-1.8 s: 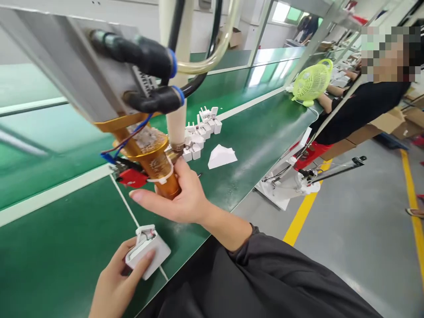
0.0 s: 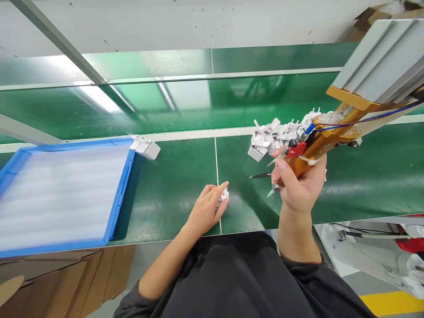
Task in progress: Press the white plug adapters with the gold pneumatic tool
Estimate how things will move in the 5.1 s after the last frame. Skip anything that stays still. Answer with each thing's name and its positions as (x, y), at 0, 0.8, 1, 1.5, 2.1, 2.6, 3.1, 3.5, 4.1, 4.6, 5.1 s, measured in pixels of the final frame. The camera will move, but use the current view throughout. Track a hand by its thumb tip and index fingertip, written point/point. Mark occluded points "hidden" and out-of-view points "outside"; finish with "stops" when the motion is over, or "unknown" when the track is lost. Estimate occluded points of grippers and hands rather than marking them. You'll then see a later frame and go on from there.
gold pneumatic tool: (335, 130) (331, 134) (341, 135) (339, 139) (334, 137) (329, 135) (313, 138) (301, 139) (304, 139) (307, 136) (315, 135)
white plug adapter: (224, 195) (202, 184) (180, 160) stops
white plug adapter: (257, 151) (257, 151) (257, 151) (259, 149) (230, 208) (228, 206) (238, 204) (236, 204) (237, 208) (245, 210) (242, 198)
left hand: (226, 199)/(230, 186) (209, 185)/(201, 179) (189, 162)/(178, 153) (263, 159)/(251, 129) (224, 221)/(237, 183) (221, 203)/(220, 189) (240, 211)/(239, 197) (238, 209)/(240, 199) (240, 212)/(242, 202) (255, 209)/(253, 197) (251, 205)/(245, 198)
right hand: (276, 162)/(295, 151) (280, 163)/(296, 154) (290, 162)/(303, 154) (290, 165)/(303, 156) (285, 168)/(297, 159) (277, 172)/(290, 160) (241, 186)/(267, 168) (243, 178)/(264, 167) (239, 182)/(263, 171) (234, 180)/(258, 168) (251, 185)/(263, 162)

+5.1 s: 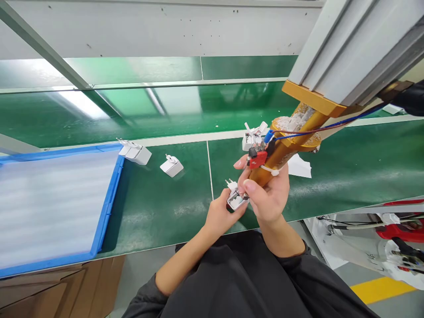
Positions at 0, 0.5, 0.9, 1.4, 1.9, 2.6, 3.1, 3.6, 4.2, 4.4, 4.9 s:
gold pneumatic tool: (293, 134) (306, 132) (307, 130) (306, 133) (306, 133) (302, 140) (307, 139) (308, 144) (307, 149) stops
white plug adapter: (172, 166) (172, 166) (172, 166) (172, 166) (172, 166) (161, 166) hidden (145, 109) (92, 97) stops
white plug adapter: (236, 199) (218, 200) (214, 195) (217, 197) (217, 198) (163, 174) hidden (147, 106) (105, 98) stops
pair of white plug adapters: (135, 153) (135, 153) (135, 153) (135, 153) (135, 153) (135, 153) (135, 153) (135, 153) (135, 153) (135, 154) (156, 157)
left hand: (245, 205)/(238, 198) (224, 207)/(221, 200) (220, 193)/(220, 184) (219, 199)/(220, 187) (220, 201)/(214, 189) (185, 172)/(177, 156) (151, 154)/(178, 146) (168, 122)/(148, 109) (152, 142)/(112, 122) (149, 155)/(121, 138) (132, 142)/(151, 137)
right hand: (242, 182)/(252, 161) (249, 167)/(269, 154) (251, 167)/(270, 154) (254, 169)/(271, 155) (255, 169)/(273, 155) (256, 169)/(273, 162) (265, 166)/(277, 161) (268, 166)/(277, 160) (273, 169)/(285, 158) (273, 168)/(285, 157) (275, 166)/(283, 166)

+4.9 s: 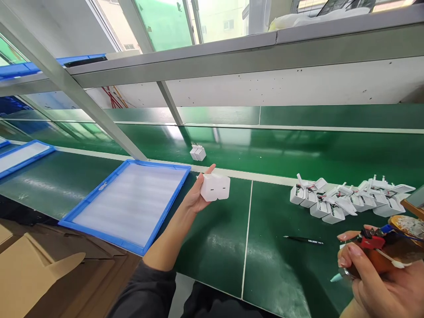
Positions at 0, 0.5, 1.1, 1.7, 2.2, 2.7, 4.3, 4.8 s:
gold pneumatic tool: (405, 235) (401, 235) (404, 225) (405, 223) (388, 225) (370, 215) (380, 216) (407, 216)
pair of white plug adapters: (215, 186) (197, 172) (170, 150) stops
white plug adapter: (297, 194) (297, 194) (302, 186) (236, 231) (244, 234) (266, 256) (282, 267) (268, 257)
right hand: (343, 241)/(356, 245) (339, 238)/(354, 235) (343, 233)/(355, 227) (334, 235)/(356, 235) (297, 243)/(325, 233) (279, 232)/(310, 230) (285, 234)/(313, 224) (318, 229)/(343, 226)

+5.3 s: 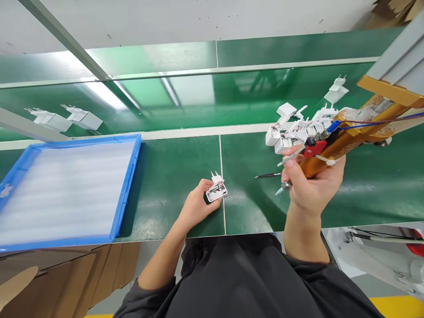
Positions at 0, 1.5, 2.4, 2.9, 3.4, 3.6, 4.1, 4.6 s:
gold pneumatic tool: (363, 124) (350, 126) (337, 137) (336, 140) (347, 132) (342, 128) (313, 127) (308, 127)
white plug adapter: (216, 190) (213, 186) (159, 156) stops
white plug adapter: (286, 111) (286, 111) (251, 104) (242, 127) (231, 181) (227, 185) (241, 203) (241, 201)
left hand: (219, 199)/(215, 190) (213, 187)/(209, 178) (232, 125)/(247, 110) (230, 151)/(233, 137) (229, 195)/(231, 167) (226, 189)/(226, 173) (237, 201)/(239, 190) (239, 204)/(242, 194)
right hand: (285, 158)/(312, 150) (289, 161)/(310, 152) (291, 161)/(302, 153) (291, 162)/(304, 153) (292, 161)/(305, 154) (283, 165)/(297, 154) (238, 174)/(270, 154) (247, 170)/(265, 159)

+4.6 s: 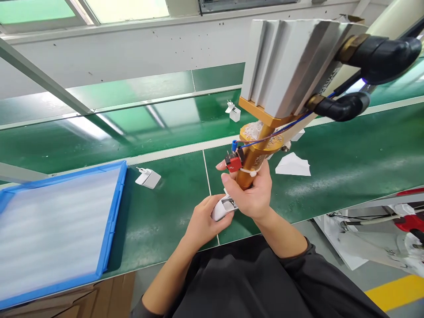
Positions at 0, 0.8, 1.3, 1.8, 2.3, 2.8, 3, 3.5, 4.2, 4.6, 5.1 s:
gold pneumatic tool: (261, 138) (262, 136) (267, 133) (279, 131) (283, 133) (283, 134) (284, 134) (284, 136) (286, 143) (283, 150) (284, 146)
white plug adapter: (148, 178) (148, 178) (148, 178) (148, 178) (148, 178) (148, 178) (148, 178) (148, 178) (132, 180) (106, 136) (91, 145)
white plug adapter: (223, 208) (233, 207) (228, 202) (212, 204) (193, 200) (193, 206) (193, 204) (157, 191) (120, 179) (107, 128) (102, 144)
white plug adapter: (234, 112) (234, 112) (234, 112) (234, 112) (234, 112) (234, 112) (234, 112) (234, 112) (234, 112) (234, 112) (130, 107)
left hand: (228, 212)/(229, 202) (245, 210)/(236, 197) (235, 207)/(231, 200) (217, 211)/(217, 201) (203, 195)/(206, 188) (202, 205)/(201, 196) (204, 200)/(200, 198) (180, 188)/(170, 184) (136, 167)/(145, 165) (137, 138)/(122, 132) (161, 129)/(141, 120)
right hand: (222, 179)/(235, 167) (218, 178)/(231, 165) (234, 176)/(241, 160) (236, 168)/(252, 154) (241, 169)/(256, 155) (244, 169)/(259, 156) (245, 169)/(258, 158) (246, 169)/(262, 160) (250, 169)/(264, 165) (252, 171)/(263, 163) unknown

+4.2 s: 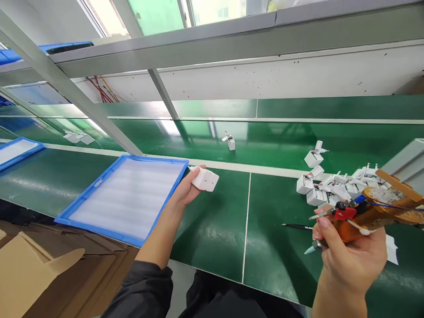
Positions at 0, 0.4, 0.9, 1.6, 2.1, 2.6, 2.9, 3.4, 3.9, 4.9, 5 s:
gold pneumatic tool: (383, 205) (370, 210) (376, 207) (385, 202) (358, 200) (353, 199) (364, 200) (366, 197) (373, 196) outside outside
white plug adapter: (199, 178) (193, 138) (164, 145) stops
white plug adapter: (211, 181) (202, 134) (171, 147) stops
white plug adapter: (231, 142) (231, 142) (218, 132) (244, 225) (266, 244) (274, 248) (272, 248) (279, 252) (279, 245) (267, 221) (267, 221)
white plug adapter: (314, 157) (314, 157) (314, 157) (314, 157) (314, 157) (314, 157) (314, 157) (314, 157) (314, 157) (267, 159) (283, 171)
left hand: (200, 166)/(204, 166) (204, 142)/(196, 135) (222, 139)/(210, 129) (241, 236)/(244, 216) (264, 249)/(270, 232) (267, 253)/(274, 239) (268, 254)/(274, 241) (285, 260)/(282, 241) (279, 251)/(278, 233) (269, 169)/(266, 153) (283, 180)/(282, 160)

